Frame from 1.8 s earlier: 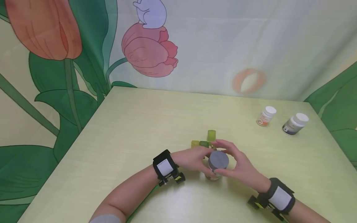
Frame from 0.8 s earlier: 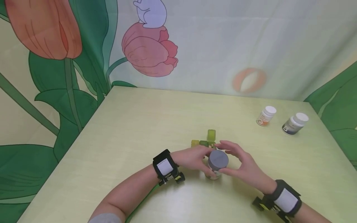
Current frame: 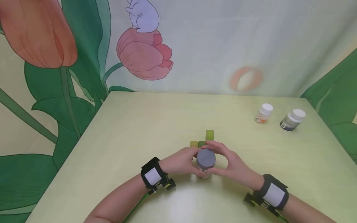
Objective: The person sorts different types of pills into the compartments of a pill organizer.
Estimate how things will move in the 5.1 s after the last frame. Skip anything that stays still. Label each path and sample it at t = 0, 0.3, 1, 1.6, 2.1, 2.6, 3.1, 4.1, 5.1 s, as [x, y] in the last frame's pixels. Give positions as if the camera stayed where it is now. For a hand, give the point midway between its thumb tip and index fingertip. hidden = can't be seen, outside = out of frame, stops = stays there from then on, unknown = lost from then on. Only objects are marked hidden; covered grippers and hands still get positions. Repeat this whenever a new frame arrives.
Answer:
pill bottle with gray cap: [205, 164] [182, 152] [162, 119] [161, 115] stops
left hand: [208, 164] [186, 152] [165, 118] [173, 112] [197, 144] stops
right hand: [206, 154] [211, 152] [216, 151] [220, 141] [208, 127] [207, 133] [209, 150] [200, 149] [202, 140]

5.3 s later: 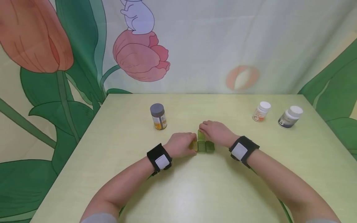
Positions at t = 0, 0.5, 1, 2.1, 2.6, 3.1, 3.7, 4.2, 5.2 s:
small white pill bottle with orange label: [261, 113] [261, 113] [260, 113] [248, 133] [224, 160] [204, 168] stops
small white bottle cap: [265, 106] [265, 106] [265, 105] [251, 126] [227, 153] [206, 162] stops
left hand: [195, 146] [195, 146] [186, 130] [183, 130] [184, 137] [201, 160] [209, 168] stops
right hand: [200, 132] [205, 127] [258, 103] [244, 127] [220, 155] [202, 162] [205, 159] [201, 162] [206, 160]

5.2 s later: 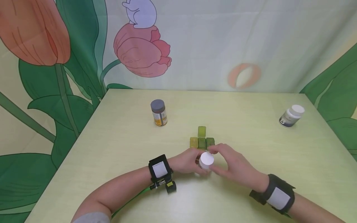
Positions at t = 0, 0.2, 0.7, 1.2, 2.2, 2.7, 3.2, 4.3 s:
right hand: [207, 157] [204, 158] [200, 155] [209, 155] [203, 155] [210, 157] [203, 158] [205, 158]

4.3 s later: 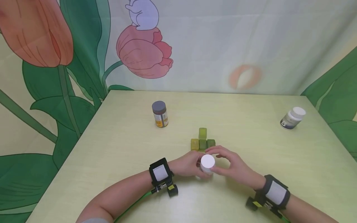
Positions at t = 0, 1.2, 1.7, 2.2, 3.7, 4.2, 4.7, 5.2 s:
small white pill bottle with orange label: [206, 168] [207, 167] [206, 168] [206, 168] [213, 138] [212, 138] stops
small white bottle cap: [208, 161] [238, 155] stops
left hand: [209, 169] [210, 169] [202, 163] [194, 140] [197, 143] stops
right hand: [206, 160] [234, 155] [223, 154] [202, 165] [210, 138] stops

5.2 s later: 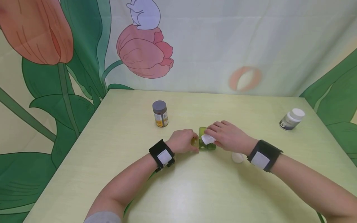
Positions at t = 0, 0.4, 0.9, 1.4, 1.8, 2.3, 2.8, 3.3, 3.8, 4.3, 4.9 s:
small white pill bottle with orange label: [211, 138] [210, 139] [210, 139] [216, 138] [223, 144] [208, 173] stops
small white bottle cap: [238, 157] [238, 157] [238, 157] [238, 157] [238, 157] [238, 157] [238, 157] [238, 156] [238, 157] [225, 149] [212, 165]
left hand: [197, 143] [197, 143] [197, 144] [197, 144] [198, 144] [197, 144] [197, 138] [212, 167] [211, 173] stops
right hand: [209, 138] [208, 139] [208, 139] [213, 138] [218, 143] [206, 169] [218, 159] [232, 155] [232, 156] [220, 150] [211, 166]

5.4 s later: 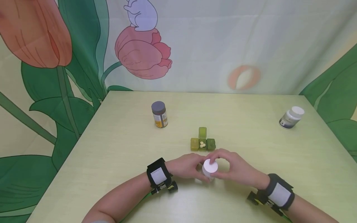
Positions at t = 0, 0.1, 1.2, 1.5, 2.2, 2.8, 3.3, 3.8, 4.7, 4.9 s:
right hand: [209, 167] [209, 167] [208, 165] [205, 164] [211, 162] [204, 162] [207, 165] [204, 166] [209, 162] [205, 161]

